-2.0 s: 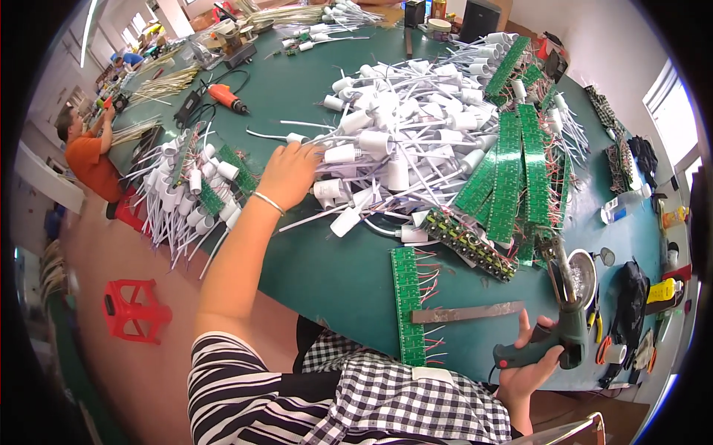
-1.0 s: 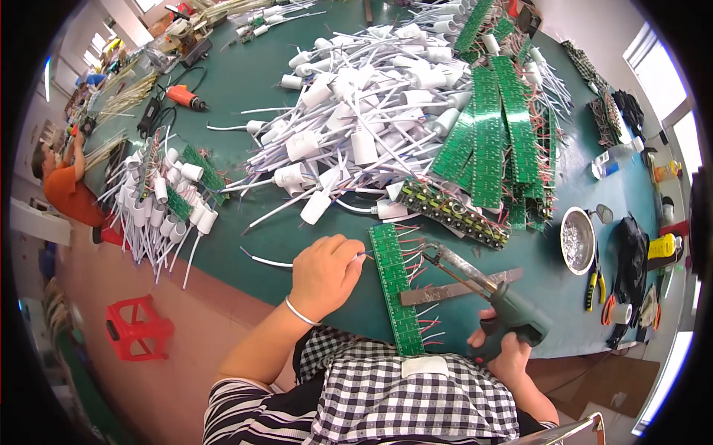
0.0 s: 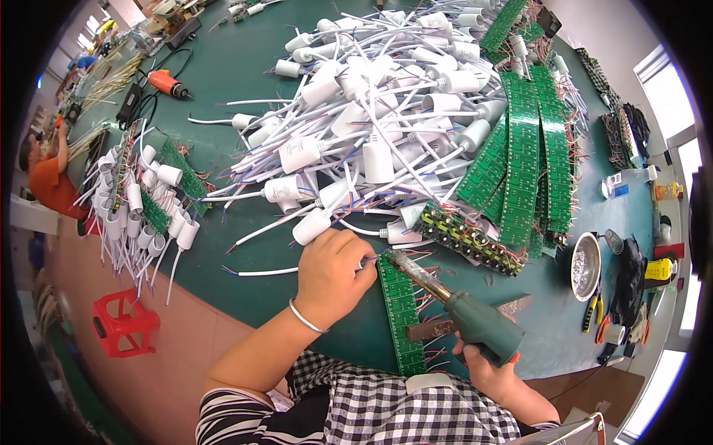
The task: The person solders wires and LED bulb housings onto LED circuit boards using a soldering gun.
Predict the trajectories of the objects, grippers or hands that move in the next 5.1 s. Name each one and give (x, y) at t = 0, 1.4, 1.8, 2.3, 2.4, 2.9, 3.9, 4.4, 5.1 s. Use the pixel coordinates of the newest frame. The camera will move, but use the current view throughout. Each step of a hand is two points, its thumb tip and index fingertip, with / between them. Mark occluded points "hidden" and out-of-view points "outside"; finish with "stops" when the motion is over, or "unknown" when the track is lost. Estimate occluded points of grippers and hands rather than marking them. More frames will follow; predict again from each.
green soldering gun: (465, 310) (477, 313) (462, 312) (466, 313) (480, 314) (497, 313) (516, 314) (514, 319) (492, 318)
white bulb housing with cable: hidden (356, 268) hidden hidden hidden hidden (348, 250) stops
white bulb housing with cable: hidden hidden hidden hidden hidden (301, 153) (307, 175) (311, 152) (355, 291)
right hand: (457, 349)/(460, 327) (468, 349)/(470, 324) (452, 354)/(455, 331) (452, 352)/(457, 332) (459, 351)/(464, 329) (483, 353)/(491, 315) (509, 349)/(505, 317) (509, 352)/(505, 320) (488, 355)/(485, 320)

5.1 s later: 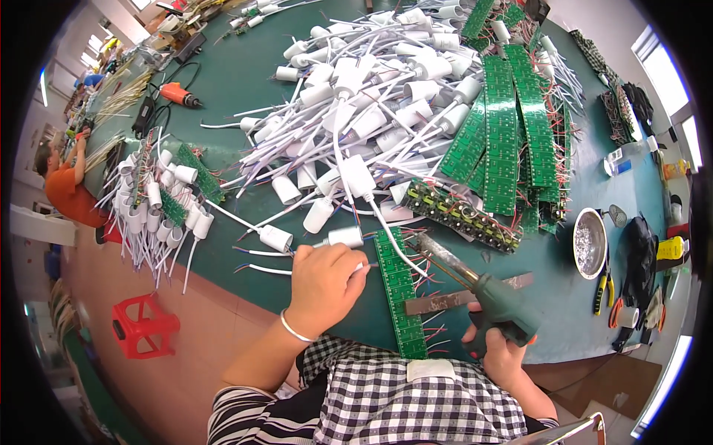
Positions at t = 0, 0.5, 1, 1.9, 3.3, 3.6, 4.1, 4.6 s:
green soldering gun: (491, 295) (469, 310) (455, 303) (462, 307) (455, 305) (455, 305) (489, 305) (503, 298)
white bulb housing with cable: (354, 268) (361, 256) (364, 255) (363, 253) (357, 250) (357, 250) (360, 246) hidden
left hand: (362, 270)/(360, 267) (365, 257)/(364, 253) (368, 255)/(363, 253) (364, 256)/(364, 254) (360, 255)/(362, 255) (360, 255)/(363, 254) (362, 254)/(366, 252) (374, 254)/(371, 247)
right hand: (488, 332)/(485, 297) (455, 352)/(462, 328) (448, 343)/(452, 322) (452, 349)/(456, 329) (446, 348)/(451, 326) (455, 337)/(454, 320) (471, 342)/(471, 319) (496, 339)/(498, 299)

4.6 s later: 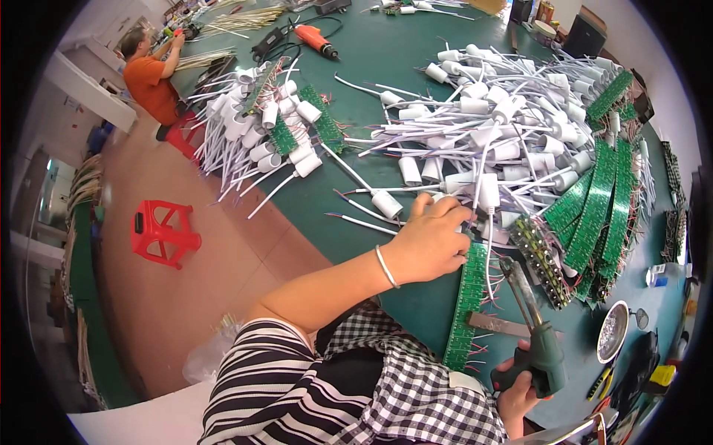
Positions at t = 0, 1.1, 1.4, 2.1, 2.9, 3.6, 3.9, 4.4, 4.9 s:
green soldering gun: (544, 342) (526, 347) (522, 345) (503, 348) (505, 349) (507, 347) (504, 348) (503, 346) (496, 346)
white bulb housing with cable: (387, 204) (443, 277) (434, 266) (441, 270) stops
left hand: (458, 261)/(458, 254) (446, 285)/(452, 266) (439, 277)/(449, 269) (446, 273)/(446, 271) stops
right hand: (526, 374)/(536, 342) (503, 376)/(517, 344) (501, 376)/(516, 345) (492, 377)/(495, 357) (492, 373)/(496, 358) (496, 371)/(498, 356) (492, 373)/(495, 358) (489, 372)/(493, 358) (472, 381)/(483, 364)

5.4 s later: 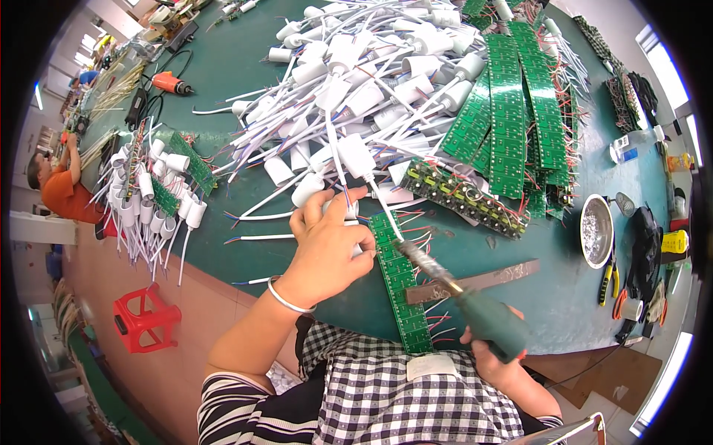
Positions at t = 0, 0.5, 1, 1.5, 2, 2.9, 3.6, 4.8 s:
green soldering gun: (477, 308) (615, 300) (613, 299) (580, 303) (495, 325) (477, 317) (466, 314) (467, 316)
white bulb housing with cable: hidden hidden (319, 188) (328, 72) (358, 288) (362, 272) (363, 266) (362, 265)
left hand: (364, 258)/(364, 256) (365, 252)/(364, 251) (351, 184)/(340, 168) (351, 84)/(350, 66) (366, 283)/(368, 276) (368, 271)/(364, 272) stops
right hand: (467, 339)/(469, 317) (605, 323)/(605, 308) (596, 320)/(598, 301) (564, 330)/(565, 301) (483, 352)/(479, 340) (477, 347)/(474, 328) (467, 344)/(467, 327) (457, 357)/(461, 337)

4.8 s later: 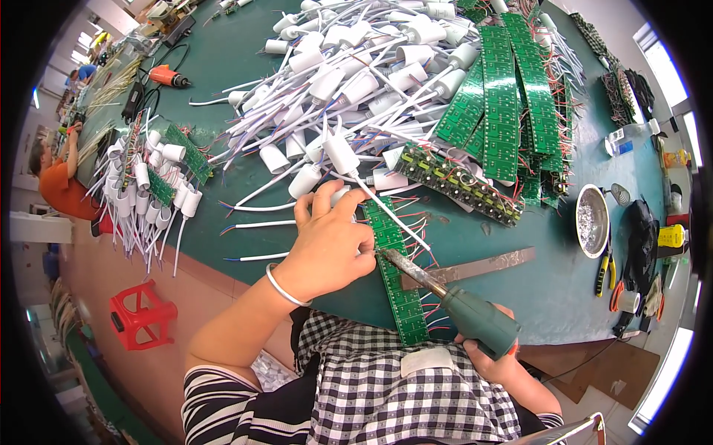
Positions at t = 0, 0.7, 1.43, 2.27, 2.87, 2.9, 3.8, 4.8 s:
green soldering gun: (463, 305) (510, 294) (521, 301) (498, 235) (503, 308) (502, 307) (467, 310) (477, 305)
flat metal bar: (470, 269) (470, 269) (470, 269) (452, 239) (468, 241) stops
white bulb housing with cable: hidden hidden (420, 29) (360, 284) (365, 274) (365, 273) (366, 263) hidden
left hand: (363, 255)/(356, 255) (366, 253)/(359, 251) (429, 37)/(418, 19) (365, 283)/(366, 277) (371, 269)/(371, 267) (372, 268)/(371, 265) (373, 263)/(368, 262) (370, 262)/(366, 262)
right hand: (454, 347)/(458, 327) (499, 332)/(497, 297) (509, 330)/(511, 303) (509, 284)/(482, 240) (491, 344)/(483, 315) (490, 344)/(483, 316) (462, 348)/(468, 323) (468, 340)/(470, 320)

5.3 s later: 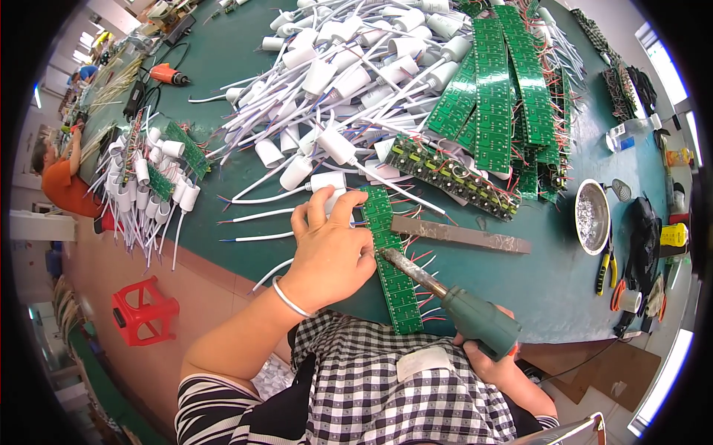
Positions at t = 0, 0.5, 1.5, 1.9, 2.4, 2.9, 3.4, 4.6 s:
green soldering gun: (462, 305) (465, 306) (625, 254) (603, 264) (585, 271) (576, 265) (543, 279) (482, 321)
white bulb housing with cable: hidden hidden hidden (350, 255) (350, 255) (350, 255) (354, 230) (359, 228)
white bulb housing with cable: hidden hidden hidden hidden (184, 211) (316, 268) (331, 212) (353, 276)
left hand: (363, 256)/(360, 257) (363, 256)/(358, 256) (367, 250)/(360, 250) (349, 147)/(312, 135) (242, 229)/(220, 192) (303, 260)/(310, 243) (340, 228)/(333, 194) (360, 274)/(360, 270)
right hand: (457, 343)/(461, 320) (459, 346)/(464, 322) (616, 283)/(607, 252) (596, 293)/(588, 266) (577, 305)/(565, 273) (565, 304)/(556, 272) (538, 321)/(521, 285) (470, 353)/(468, 331)

